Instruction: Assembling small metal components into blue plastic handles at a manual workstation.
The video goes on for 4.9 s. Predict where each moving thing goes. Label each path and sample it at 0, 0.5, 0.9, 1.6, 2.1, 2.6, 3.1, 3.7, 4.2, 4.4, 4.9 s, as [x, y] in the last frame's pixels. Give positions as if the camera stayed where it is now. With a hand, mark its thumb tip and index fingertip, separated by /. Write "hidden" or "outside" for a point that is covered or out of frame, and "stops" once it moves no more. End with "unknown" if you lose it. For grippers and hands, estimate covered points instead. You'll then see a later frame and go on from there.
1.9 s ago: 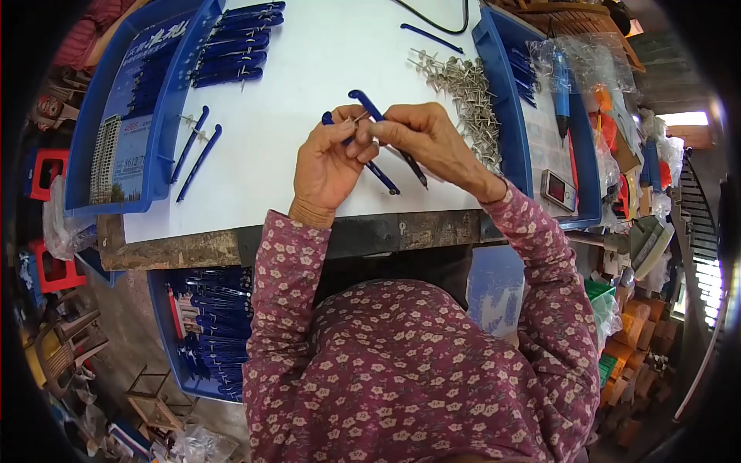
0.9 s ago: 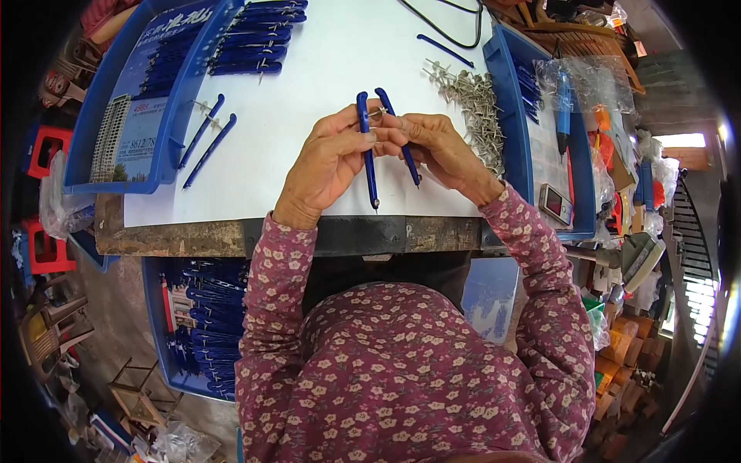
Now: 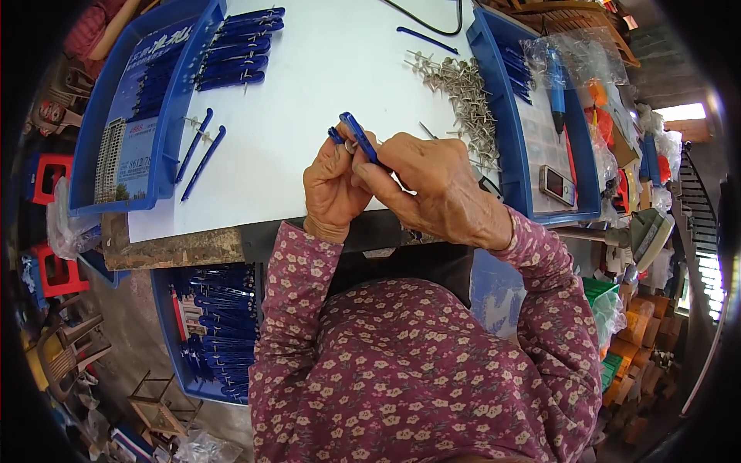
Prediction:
blue two-legged plastic compass assembly with metal screw: [357, 144] [368, 123] [363, 142] [356, 142] [370, 150] [380, 151] [351, 203] [340, 226] [353, 232] stops
left hand: [341, 143]/[351, 127] [370, 127]/[380, 118] [360, 119]/[370, 110] [333, 137]/[346, 125] [342, 129]/[357, 110] [367, 163]/[361, 150] [346, 235]/[337, 223] [320, 243]/[316, 233] [329, 252]/[326, 240] [324, 248]/[325, 236] [322, 249]/[319, 239]
right hand: [365, 173]/[383, 167] [400, 104]/[376, 122] [425, 120]/[383, 156] [362, 175]/[376, 163] [374, 147]/[372, 154] [386, 157]/[384, 157] [378, 219]/[375, 193] [371, 242]/[356, 199] [384, 247]/[373, 201] [389, 247]/[376, 201] [390, 250]/[379, 201]

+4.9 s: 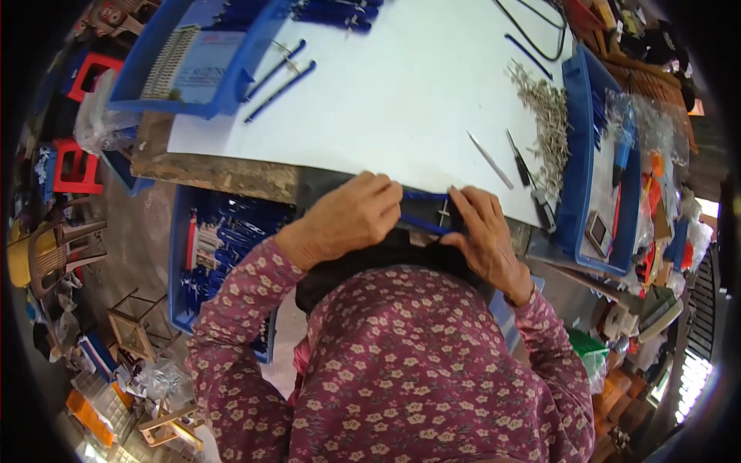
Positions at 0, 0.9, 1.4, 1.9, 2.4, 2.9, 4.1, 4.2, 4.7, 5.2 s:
blue two-legged plastic compass assembly with metal screw: [421, 211] [421, 216] [358, 208] [299, 203] [350, 200] [407, 206] [420, 216] [418, 211] [347, 195] [381, 194]
left hand: [381, 217]/[383, 207] [381, 224]/[386, 214] [327, 225]/[326, 216] [279, 223]/[277, 212] [314, 209]/[319, 199] [370, 211]/[381, 201] [389, 220]/[397, 204] [384, 213]/[394, 200] [312, 203]/[318, 186] [348, 197]/[360, 180]
right hand: [447, 241]/[456, 190] [441, 246]/[449, 199] [389, 233]/[387, 185] [343, 226]/[332, 181] [384, 227]/[383, 185] [437, 225]/[441, 192] [448, 237]/[448, 206] [444, 233]/[445, 203] [383, 217]/[378, 189] [412, 216]/[411, 191]

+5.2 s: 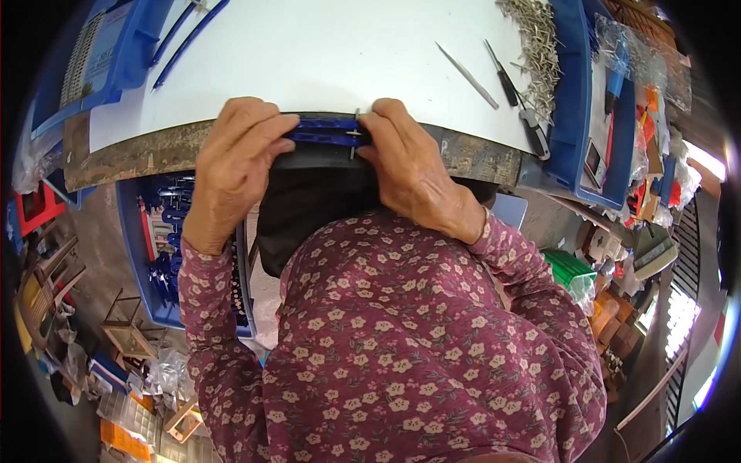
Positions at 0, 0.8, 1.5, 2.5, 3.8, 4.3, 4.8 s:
blue two-legged plastic compass assembly with metal screw: [324, 131] [316, 146] [268, 137] [369, 121] [455, 50] [464, 51] [461, 47]
left hand: [282, 142]/[291, 119] [265, 158]/[283, 127] [230, 155]/[239, 125] [364, 153]/[362, 140] [454, 74]/[446, 70] [465, 73]/[457, 68] [456, 68]/[450, 61]
right hand: [369, 151]/[363, 120] [358, 157]/[350, 131] [313, 147]/[303, 125] [411, 81]/[387, 56] [456, 30]/[451, 24] [477, 24]/[462, 31] [473, 11]/[467, 11]

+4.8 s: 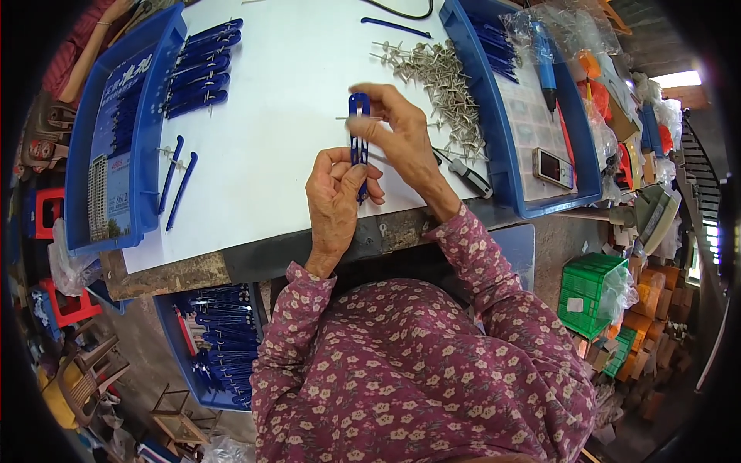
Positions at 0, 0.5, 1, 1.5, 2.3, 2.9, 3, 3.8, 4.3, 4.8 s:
blue two-legged plastic compass assembly with metal screw: [359, 145] [357, 146] [352, 146] [348, 148] [346, 151] [344, 150] [343, 148] [348, 140] [394, 128] [377, 136]
right hand: [351, 112]/[355, 109] [346, 125]/[357, 78] [348, 110]/[354, 88] [340, 126]/[348, 87] [338, 124]/[346, 86] [340, 117]/[339, 109] [350, 115]/[341, 125] [381, 132]/[389, 128] [406, 107]/[386, 124] [386, 105]/[375, 114]

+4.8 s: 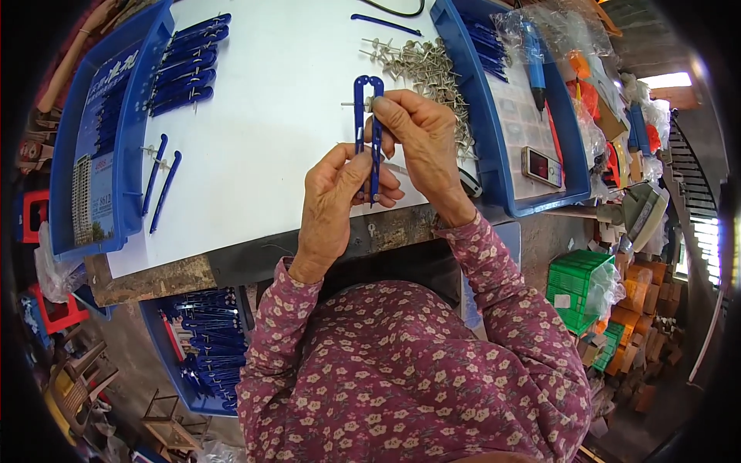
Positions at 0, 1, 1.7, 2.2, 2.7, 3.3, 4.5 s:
blue two-legged plastic compass assembly with metal screw: [368, 134] [367, 155] [360, 155] [350, 155] stops
left hand: [359, 153]/[381, 159] [370, 179]/[381, 176] unknown
right hand: [379, 102]/[367, 112] [366, 121]/[371, 143] [353, 128]/[360, 141] [347, 119]/[357, 145] [352, 122]/[357, 137] [355, 120]/[355, 136] [342, 126]/[346, 133]

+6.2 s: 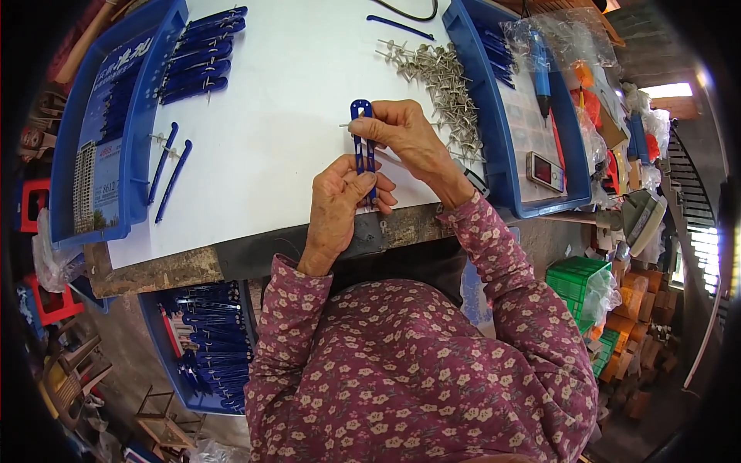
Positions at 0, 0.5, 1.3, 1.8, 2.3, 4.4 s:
blue two-legged plastic compass assembly with metal screw: [365, 152] [363, 151] [359, 148] [359, 149] [361, 149] [341, 153]
right hand: [353, 127]/[362, 140] [354, 125]/[361, 140] [379, 122]/[366, 131] [378, 126]/[368, 140] [396, 122]/[384, 125] [393, 185]/[386, 184]

